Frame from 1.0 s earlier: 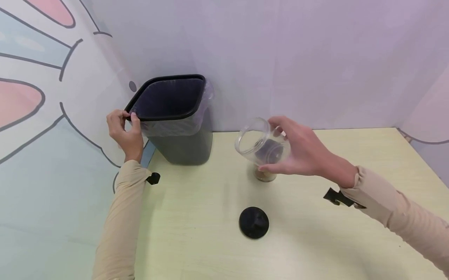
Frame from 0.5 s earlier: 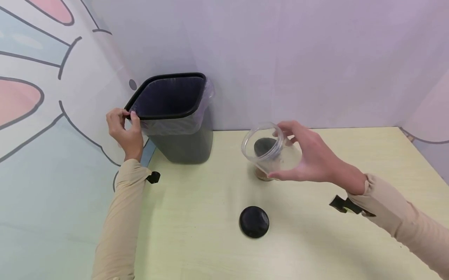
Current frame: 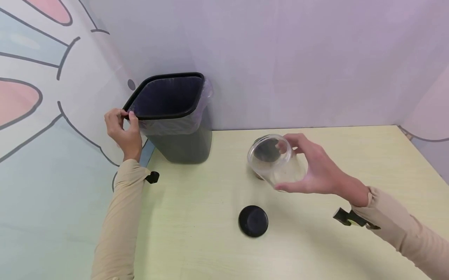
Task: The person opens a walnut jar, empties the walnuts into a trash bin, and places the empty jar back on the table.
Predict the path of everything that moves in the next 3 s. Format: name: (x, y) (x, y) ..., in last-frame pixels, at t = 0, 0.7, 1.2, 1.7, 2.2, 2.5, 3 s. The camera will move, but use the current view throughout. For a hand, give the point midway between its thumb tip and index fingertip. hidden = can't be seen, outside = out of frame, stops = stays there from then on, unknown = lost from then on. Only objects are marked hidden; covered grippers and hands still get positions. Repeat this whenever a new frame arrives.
empty clear plastic jar: (276, 162) (281, 174) (283, 181) (284, 190) (284, 198) (285, 202) (286, 208)
right hand: (281, 167) (285, 179) (286, 185) (287, 194) (287, 202) (289, 206) (290, 212)

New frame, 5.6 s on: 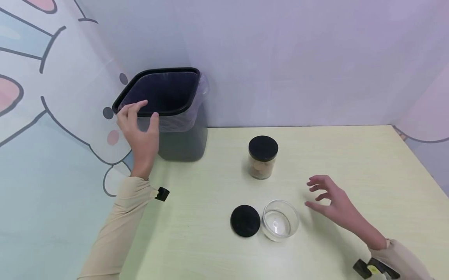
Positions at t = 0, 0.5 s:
left hand: (148, 105) (167, 109)
right hand: (311, 194) (309, 183)

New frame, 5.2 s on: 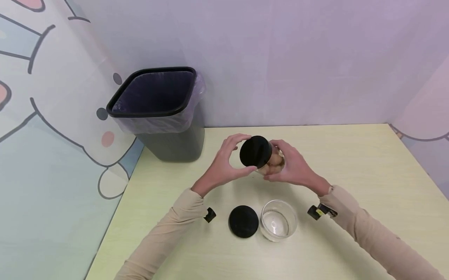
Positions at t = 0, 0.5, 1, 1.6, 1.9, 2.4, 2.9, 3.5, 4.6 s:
walnut jar with black lid: (262, 156) (259, 159) (260, 161) (259, 158) (258, 161) (261, 162) (264, 164) stops
left hand: (254, 153) (256, 158) (257, 158) (252, 152) (250, 152) (252, 155) (255, 170) (255, 169) (252, 159)

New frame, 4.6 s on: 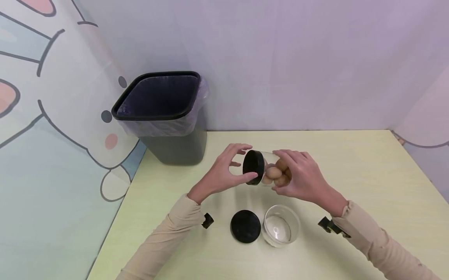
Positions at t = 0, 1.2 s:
left hand: (255, 162) (262, 176)

